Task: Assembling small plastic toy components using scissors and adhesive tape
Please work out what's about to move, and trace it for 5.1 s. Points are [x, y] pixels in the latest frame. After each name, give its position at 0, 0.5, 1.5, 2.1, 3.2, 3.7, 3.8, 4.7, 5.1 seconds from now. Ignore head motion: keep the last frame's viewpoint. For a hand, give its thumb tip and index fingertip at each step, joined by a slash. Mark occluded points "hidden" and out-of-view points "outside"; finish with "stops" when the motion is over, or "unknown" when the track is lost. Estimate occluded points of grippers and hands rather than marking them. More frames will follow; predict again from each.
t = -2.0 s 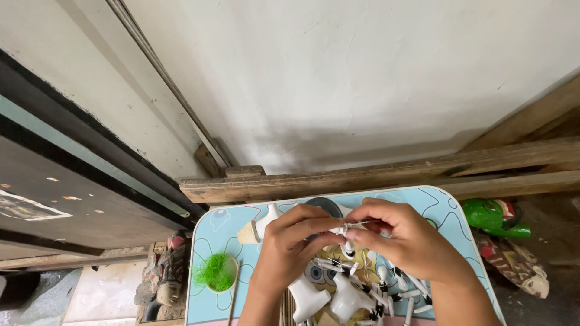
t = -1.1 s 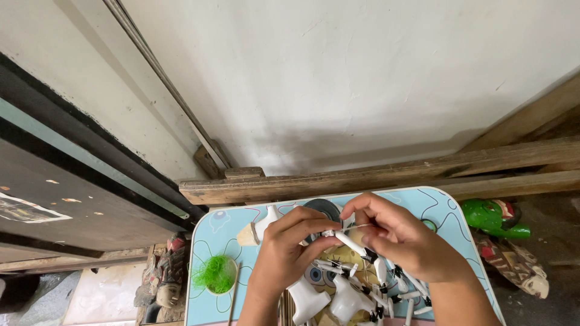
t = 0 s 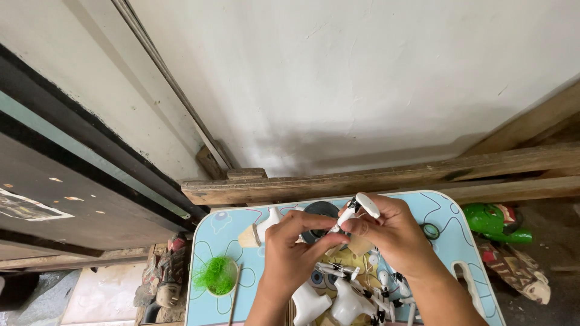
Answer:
white jointed toy limb with black bands and string: [340, 224] [337, 221] [325, 223] [326, 224] [326, 227] [331, 216] [331, 221] [333, 212] [333, 213]
left hand: [346, 239]/[333, 225] [342, 233]/[337, 219] [330, 234]/[325, 225] [333, 235]/[328, 225] [335, 236]/[334, 229] [333, 224]/[339, 215] [330, 224]/[332, 212] [329, 225]/[324, 208] [333, 226]/[333, 210]
right hand: [344, 228]/[341, 219] [339, 228]/[340, 222] [349, 232]/[344, 222] [341, 234]/[341, 226] [341, 234]/[334, 221] [343, 221]/[338, 207] [340, 221]/[335, 208] stops

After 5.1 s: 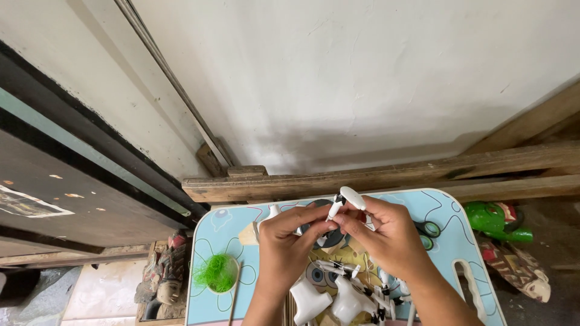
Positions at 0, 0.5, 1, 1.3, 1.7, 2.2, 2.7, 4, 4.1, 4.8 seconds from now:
right hand: [340, 225]/[333, 209] [340, 224]/[338, 219] [346, 229]/[337, 215] [343, 230]/[340, 207] [351, 225]/[344, 211] [347, 226]/[344, 208] [342, 228]/[341, 209] [347, 225]/[344, 216] [348, 224]/[344, 215] [345, 217]/[342, 211]

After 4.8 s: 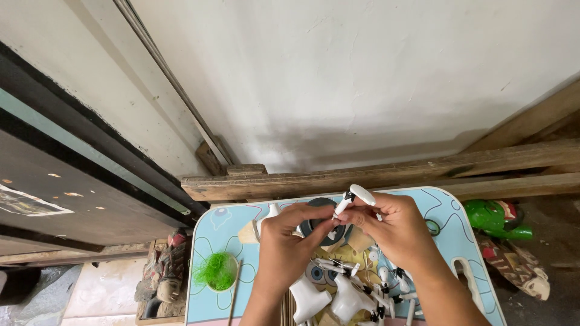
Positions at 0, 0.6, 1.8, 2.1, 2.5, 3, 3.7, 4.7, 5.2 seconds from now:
right hand: [345, 217]/[341, 210] [344, 225]/[338, 216] [345, 229]/[340, 219] [347, 225]/[339, 216] [350, 224]/[341, 215] [354, 222]/[343, 212] [351, 223]/[342, 214] [349, 224]/[339, 216] [346, 225]/[339, 213]

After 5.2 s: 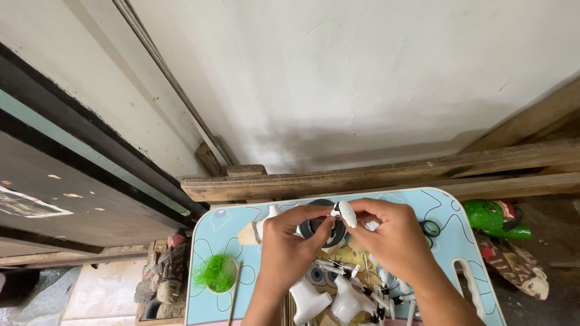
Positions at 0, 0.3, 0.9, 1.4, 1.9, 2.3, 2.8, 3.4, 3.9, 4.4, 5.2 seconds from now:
right hand: [346, 226]/[339, 214] [343, 226]/[340, 216] [342, 228]/[342, 219] [346, 231]/[340, 219] [345, 232]/[341, 222] [346, 226]/[342, 219] [346, 237]/[337, 207] [348, 226]/[336, 212] [344, 225]/[340, 223] stops

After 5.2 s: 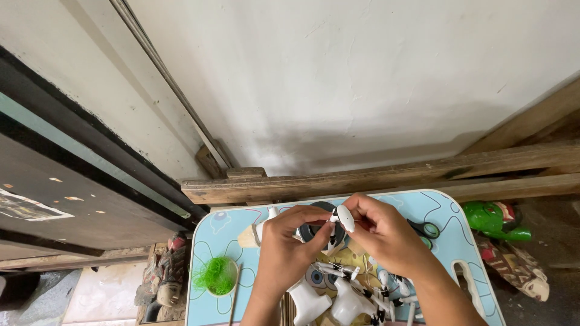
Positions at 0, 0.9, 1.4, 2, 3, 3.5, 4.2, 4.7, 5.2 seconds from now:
left hand: [329, 231]/[330, 218] [330, 232]/[330, 220] [329, 233]/[332, 221] [331, 233]/[332, 220] [328, 231]/[330, 223] [323, 225]/[301, 206] [337, 234]/[338, 230] stops

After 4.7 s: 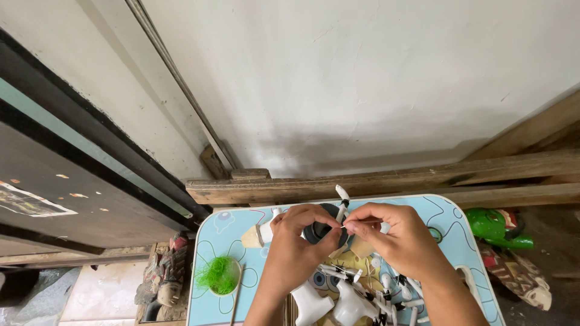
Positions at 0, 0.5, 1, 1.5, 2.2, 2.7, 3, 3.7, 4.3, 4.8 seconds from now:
white jointed toy limb with black bands and string: [340, 217] [334, 217] [321, 204] [319, 196] [324, 197] [328, 200] [329, 201] [315, 203] [310, 208] [310, 208]
scissors with black and green handles: [432, 234] [432, 234] [432, 234] [432, 234] [432, 234] [432, 234] [416, 238] [414, 229] [370, 253] [353, 248]
left hand: [338, 238]/[337, 233] [335, 236]/[335, 231] [326, 223]/[326, 221] [325, 214]/[325, 210] [323, 210]/[322, 199] [324, 208]/[322, 193] [324, 206]/[322, 194] [320, 207]/[318, 195] [320, 206]/[316, 197] [320, 207]/[316, 200]
right hand: [351, 230]/[345, 228] [347, 231]/[342, 224] [423, 231]/[418, 216] [430, 239]/[423, 218] [428, 241]/[416, 213] [426, 238]/[410, 205] [430, 239]/[409, 207] [420, 226]/[408, 208] [366, 270]/[354, 237] [354, 257]/[352, 236]

